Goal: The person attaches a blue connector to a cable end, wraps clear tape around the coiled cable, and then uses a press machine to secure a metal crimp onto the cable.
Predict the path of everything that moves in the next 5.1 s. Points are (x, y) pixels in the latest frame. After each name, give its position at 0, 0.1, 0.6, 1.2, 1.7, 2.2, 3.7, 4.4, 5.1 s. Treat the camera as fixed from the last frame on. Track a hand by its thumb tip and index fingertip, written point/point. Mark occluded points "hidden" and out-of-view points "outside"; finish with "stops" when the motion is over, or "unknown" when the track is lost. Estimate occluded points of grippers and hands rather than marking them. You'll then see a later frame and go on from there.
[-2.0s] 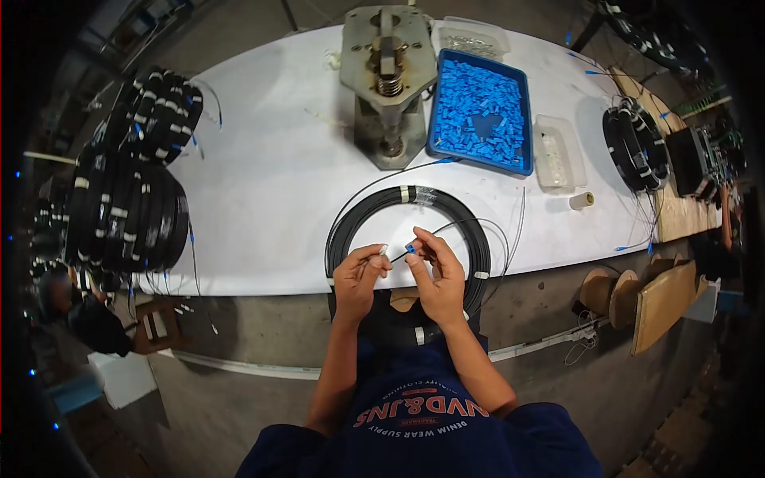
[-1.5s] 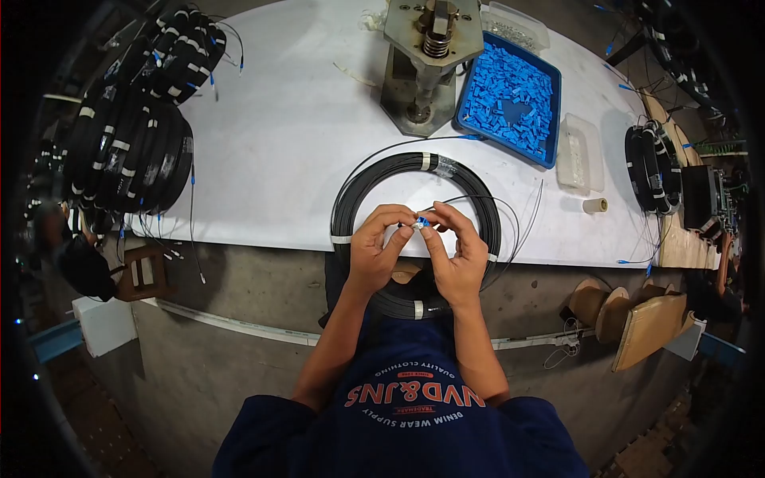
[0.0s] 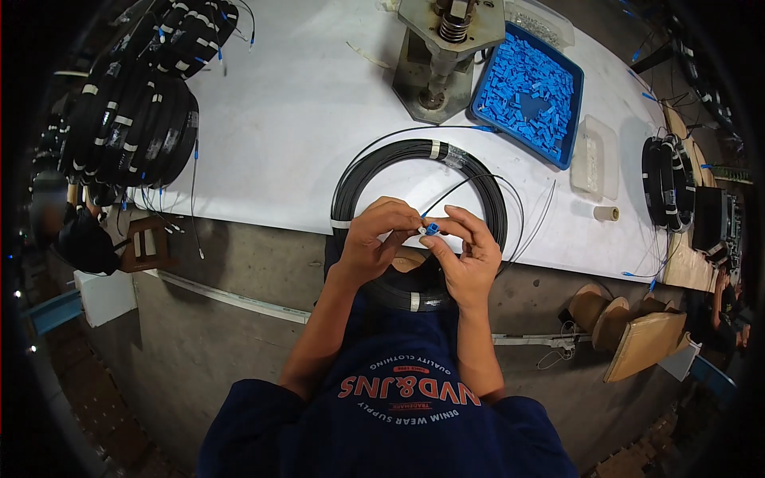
blue connector housing: (432, 229) (435, 230) (437, 233) (428, 236) (439, 233) (453, 226) (440, 237) stops
left hand: (412, 231)/(419, 224) (413, 231)/(421, 225) (415, 233)/(423, 227) (412, 229)/(426, 226) (421, 231)/(430, 228) (421, 216)/(423, 212) (423, 228)/(438, 222) stops
right hand: (423, 239)/(446, 207) (426, 240)/(449, 208) (426, 241)/(442, 214) (425, 241)/(438, 217) (431, 238)/(447, 213) (433, 234)/(451, 210) (431, 238)/(447, 230) stops

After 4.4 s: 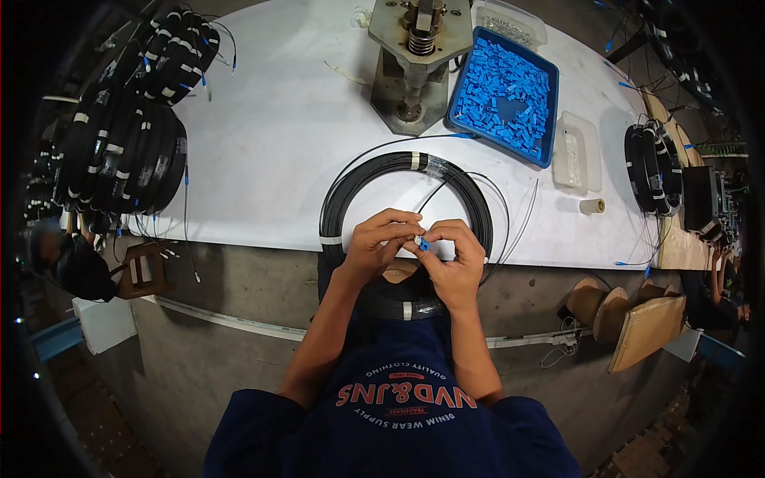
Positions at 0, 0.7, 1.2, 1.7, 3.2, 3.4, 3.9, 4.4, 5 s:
coiled black cable: (406, 234) (407, 234) (406, 235) (406, 235) (412, 244) (410, 250) (403, 277) (405, 277) (415, 245)
blue connector housing: (424, 245) (423, 245) (420, 247) (422, 241) (365, 201) (372, 203) (382, 248) (404, 262) (428, 240)
left hand: (408, 236)/(422, 230) (407, 237)/(419, 232) (411, 236)/(420, 228) (407, 238)/(419, 228) (383, 217)/(391, 209) (385, 226)/(394, 215) (377, 257)/(383, 219) (402, 274)/(406, 255) (430, 251)/(435, 229)
right hand: (412, 246)/(428, 236) (409, 246)/(428, 236) (407, 247)/(425, 238) (407, 245)/(426, 234) (390, 227)/(395, 214) (397, 233)/(398, 223) (407, 265)/(402, 254) (411, 274)/(410, 261) (433, 254)/(427, 246)

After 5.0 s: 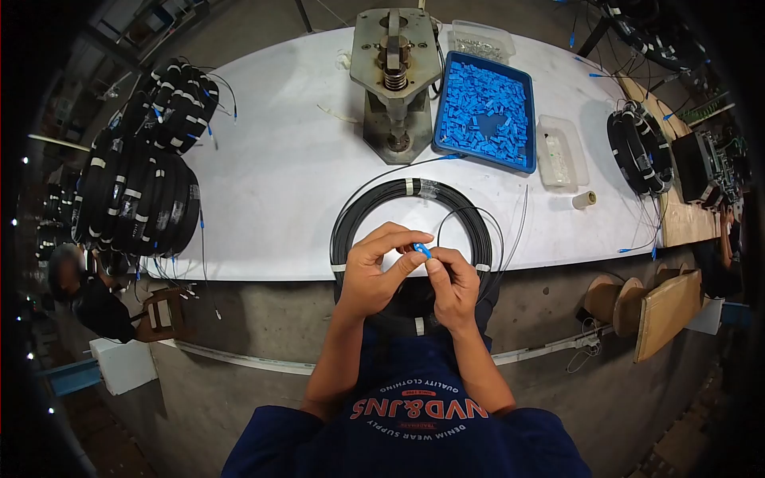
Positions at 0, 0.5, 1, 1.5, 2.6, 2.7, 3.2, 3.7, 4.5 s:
coiled black cable: (411, 256) (406, 243) stops
blue connector housing: (421, 249) (411, 234) (412, 233) (413, 226) (397, 218) (401, 219) (408, 220) (376, 211) (387, 227)
left hand: (424, 258)/(426, 238) (417, 244)/(413, 236) (417, 241)/(415, 237) (419, 234)/(417, 230) (399, 223)/(403, 205) (401, 225)/(404, 207) (409, 228)/(413, 215) (374, 212)/(382, 203) (373, 224)/(387, 220)
right hand: (429, 262)/(423, 256) (425, 249)/(414, 250) (421, 253)/(415, 255) (422, 244)/(415, 246) (409, 240)/(410, 233) (411, 242)/(409, 235) (421, 238)/(416, 234) (407, 245)/(414, 223) (411, 241)/(413, 230)

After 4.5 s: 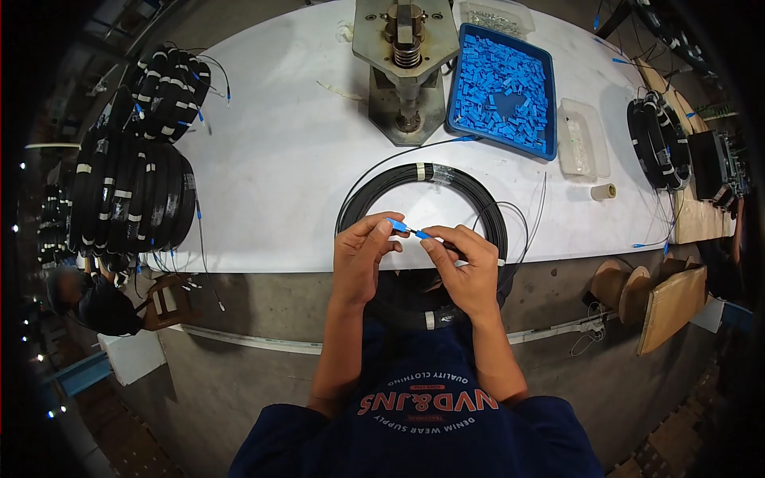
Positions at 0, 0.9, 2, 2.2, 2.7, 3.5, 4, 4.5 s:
blue connector housing: (398, 226) (406, 231) (412, 233) (410, 233) (405, 232) (401, 240) (406, 240) (413, 241)
left hand: (383, 223)/(398, 217) (393, 227)/(408, 225) (400, 231)/(411, 226) (401, 231)/(412, 226) (398, 232)/(405, 220) (404, 246)/(404, 230) (410, 248)/(410, 233) (420, 248)/(419, 234)

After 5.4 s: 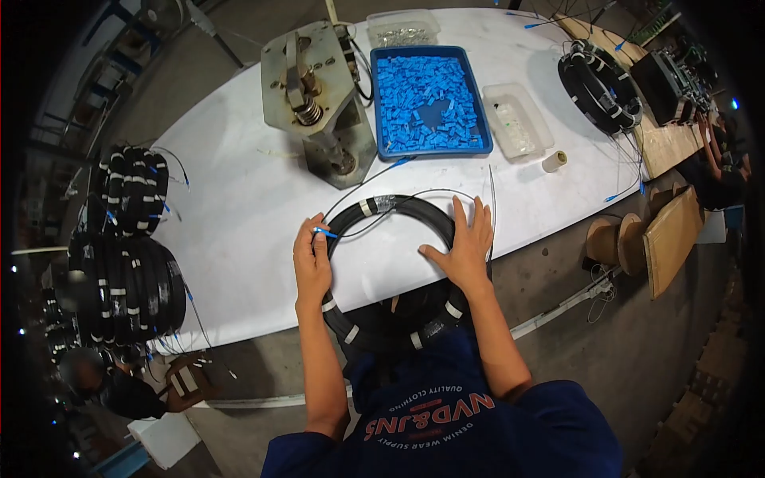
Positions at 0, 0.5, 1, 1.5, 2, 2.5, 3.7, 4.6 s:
coiled black cable: (394, 272) (397, 275) (393, 283) (421, 270) (458, 260) (468, 246) (468, 231) (473, 222)
blue connector housing: (318, 231) (311, 229) (309, 248) (335, 257) (394, 192) (502, 155) stops
left hand: (322, 232)/(327, 226) (313, 228)/(320, 229) (311, 248)/(316, 246) (338, 256)/(343, 252) (390, 193)/(393, 191) (507, 158)/(505, 150) (500, 161)/(498, 162) (496, 158)/(495, 162)
right hand: (427, 248)/(457, 200) (443, 240)/(489, 200) (438, 241)/(457, 210) (457, 222)/(461, 195) (500, 228)/(510, 205) (498, 222)/(506, 201) (494, 213)/(498, 186) (515, 165)/(514, 149)

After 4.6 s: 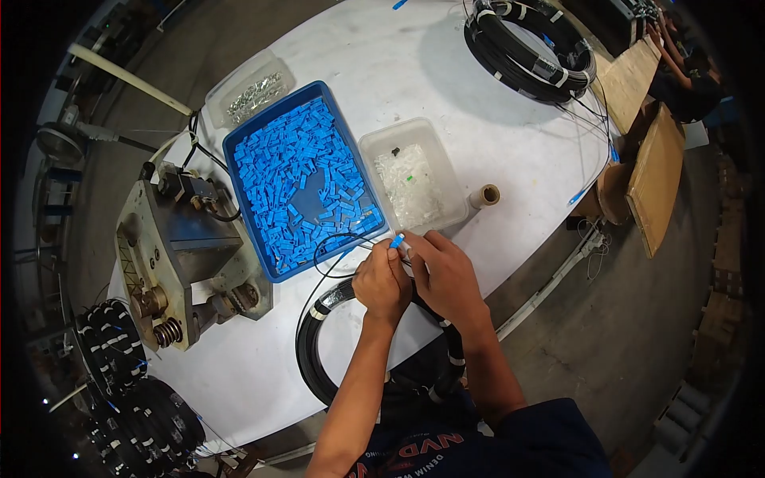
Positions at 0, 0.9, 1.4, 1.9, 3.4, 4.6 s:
coiled black cable: (380, 347) (381, 344) (381, 346) (377, 349) (348, 393) (346, 402)
blue connector housing: (397, 241) (399, 239) (398, 237) (398, 237) (338, 399) (339, 405)
small clear dust cap: hidden hidden (404, 216) (434, 248) (350, 401) (342, 409)
left hand: (392, 247)/(395, 245) (392, 244)/(392, 244) (391, 245)/(391, 241) (390, 246)/(393, 243) (329, 404)/(339, 395) (332, 410)/(337, 402)
right hand: (416, 254)/(408, 232) (408, 210)/(408, 211) (413, 212)/(407, 206) (429, 259)/(433, 247) (355, 403)/(351, 397) (349, 410)/(343, 398)

